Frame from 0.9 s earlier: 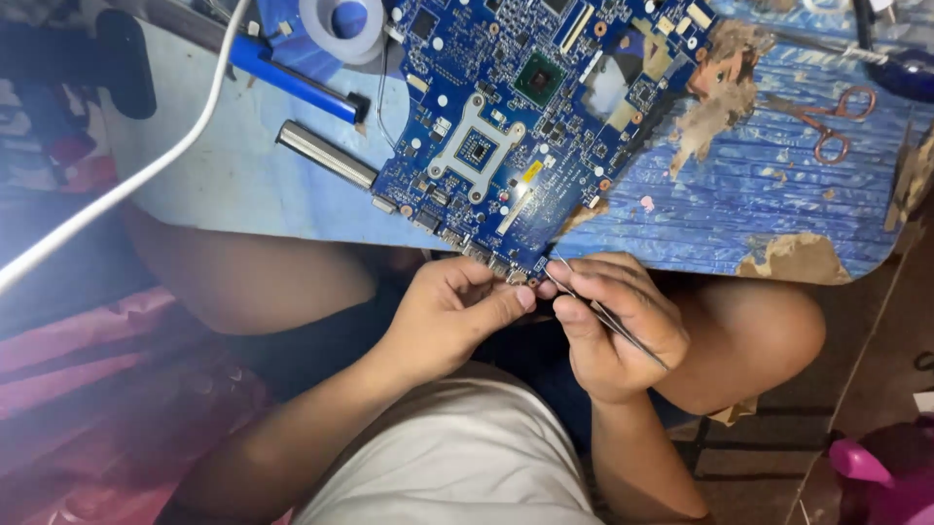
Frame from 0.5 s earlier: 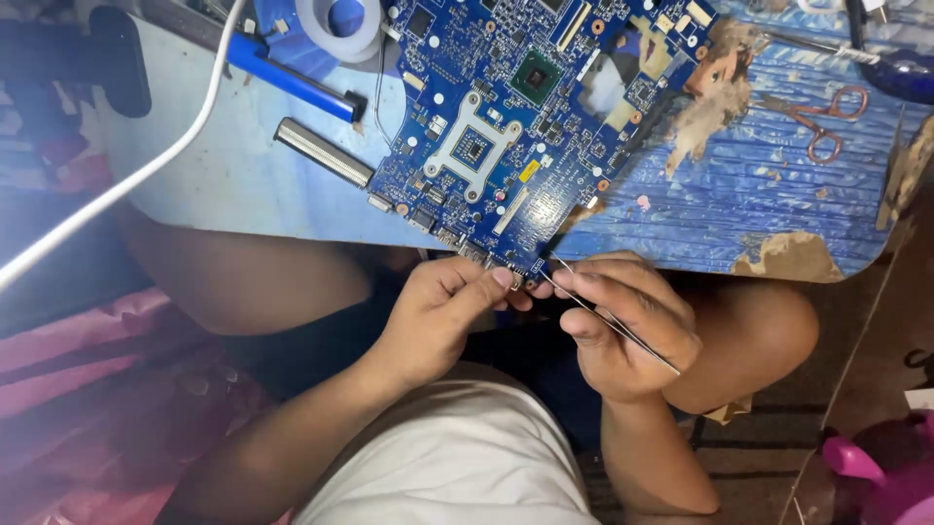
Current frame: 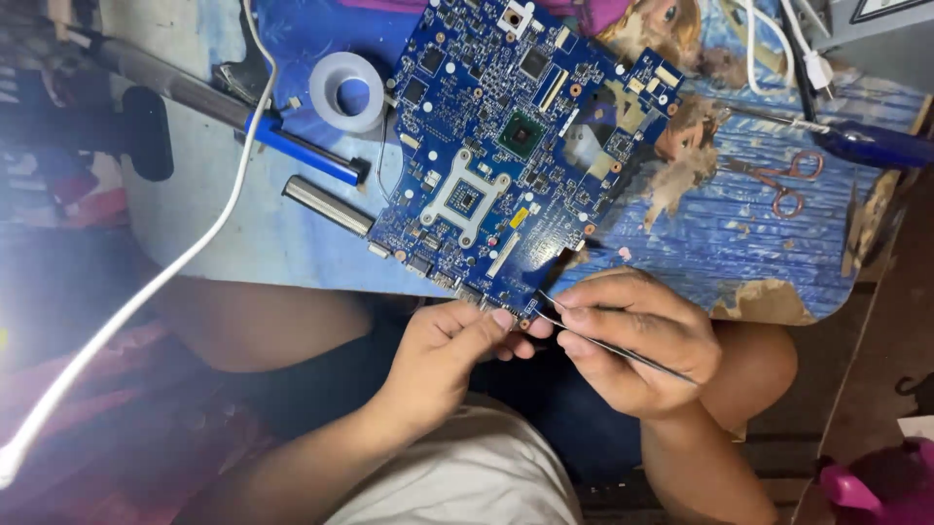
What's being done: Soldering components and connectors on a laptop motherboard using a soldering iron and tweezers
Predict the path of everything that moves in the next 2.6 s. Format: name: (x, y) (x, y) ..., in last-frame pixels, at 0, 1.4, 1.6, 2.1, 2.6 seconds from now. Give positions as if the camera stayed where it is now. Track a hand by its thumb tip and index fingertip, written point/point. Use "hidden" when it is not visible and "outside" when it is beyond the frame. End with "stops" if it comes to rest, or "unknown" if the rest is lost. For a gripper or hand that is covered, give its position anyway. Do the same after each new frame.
curved metal tweezers: (616, 347) (618, 362) (638, 340) (615, 332) (630, 320)
left hand: (511, 310)/(526, 338) (506, 323)/(507, 347) (504, 322)/(510, 344) (505, 319)/(520, 346) (505, 320)/(528, 339)
right hand: (561, 336)/(566, 318) (555, 357)/(566, 332) (560, 340)/(586, 322) (556, 329)/(570, 321) (569, 334)/(600, 319)

